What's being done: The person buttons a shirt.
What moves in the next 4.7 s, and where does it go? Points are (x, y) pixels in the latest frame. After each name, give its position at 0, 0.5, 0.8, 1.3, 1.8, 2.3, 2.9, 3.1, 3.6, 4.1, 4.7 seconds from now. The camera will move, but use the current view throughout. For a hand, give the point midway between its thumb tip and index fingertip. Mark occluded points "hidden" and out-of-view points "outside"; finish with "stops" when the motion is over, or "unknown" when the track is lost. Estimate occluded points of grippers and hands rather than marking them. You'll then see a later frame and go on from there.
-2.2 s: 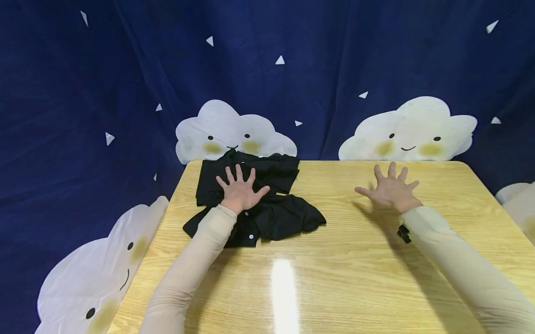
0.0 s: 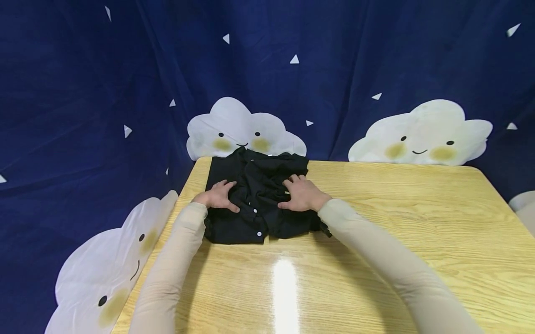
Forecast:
black short-sleeved shirt with white buttons: (260, 197) (259, 196) (260, 196) (266, 198) (274, 202) (284, 204) (299, 208) (306, 209) (316, 210) (317, 210) (323, 213)
left hand: (239, 196) (241, 195) (243, 196) (252, 203) unknown
right hand: (283, 193) (278, 193) (280, 195) (286, 200) (294, 205) (304, 208) unknown

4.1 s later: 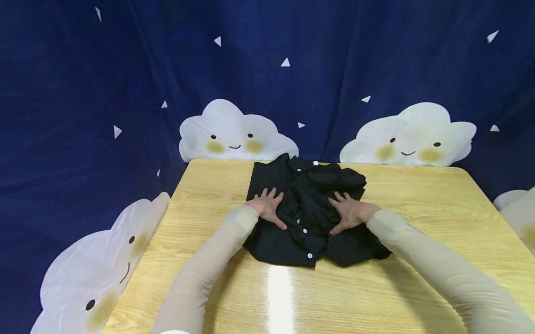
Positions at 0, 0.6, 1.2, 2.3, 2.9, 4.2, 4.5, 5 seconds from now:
black short-sleeved shirt with white buttons: (309, 211) (315, 214) (321, 217) (322, 220) stops

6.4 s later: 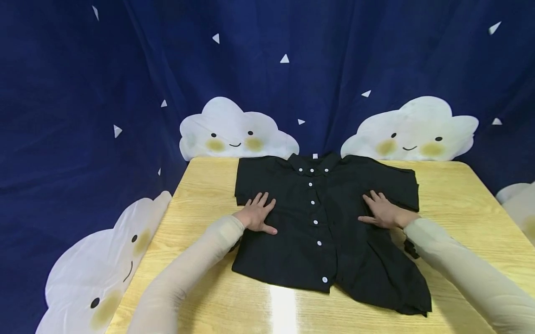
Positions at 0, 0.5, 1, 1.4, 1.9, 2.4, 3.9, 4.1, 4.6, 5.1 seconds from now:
right hand: (362, 207) (361, 215) (362, 230) (366, 236) (371, 261) (375, 265) (338, 210) (340, 211) unknown

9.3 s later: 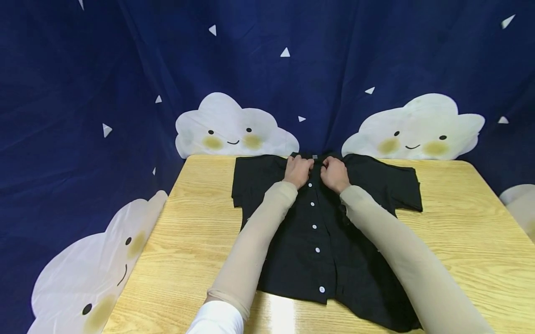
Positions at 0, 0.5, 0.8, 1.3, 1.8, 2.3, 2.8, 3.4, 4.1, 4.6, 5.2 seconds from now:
right hand: (327, 167) (318, 165) (315, 167) (314, 169) (319, 169) (317, 166) (312, 168) (314, 168) stops

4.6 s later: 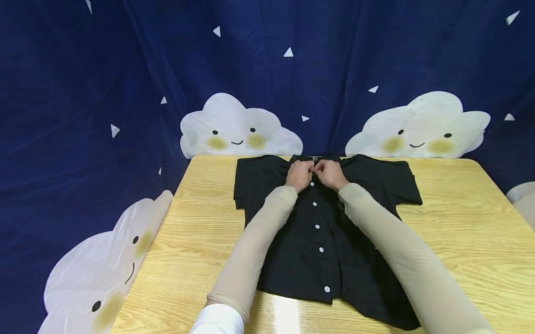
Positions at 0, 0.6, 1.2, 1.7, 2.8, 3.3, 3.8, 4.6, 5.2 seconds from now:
left hand: (312, 172) (315, 170) (315, 170) (317, 170) (309, 170) (310, 173) (311, 178) (312, 183) (313, 184)
right hand: (318, 171) (319, 171) (319, 171) (320, 171) (322, 171) (321, 171) (322, 175) (319, 185) (318, 188)

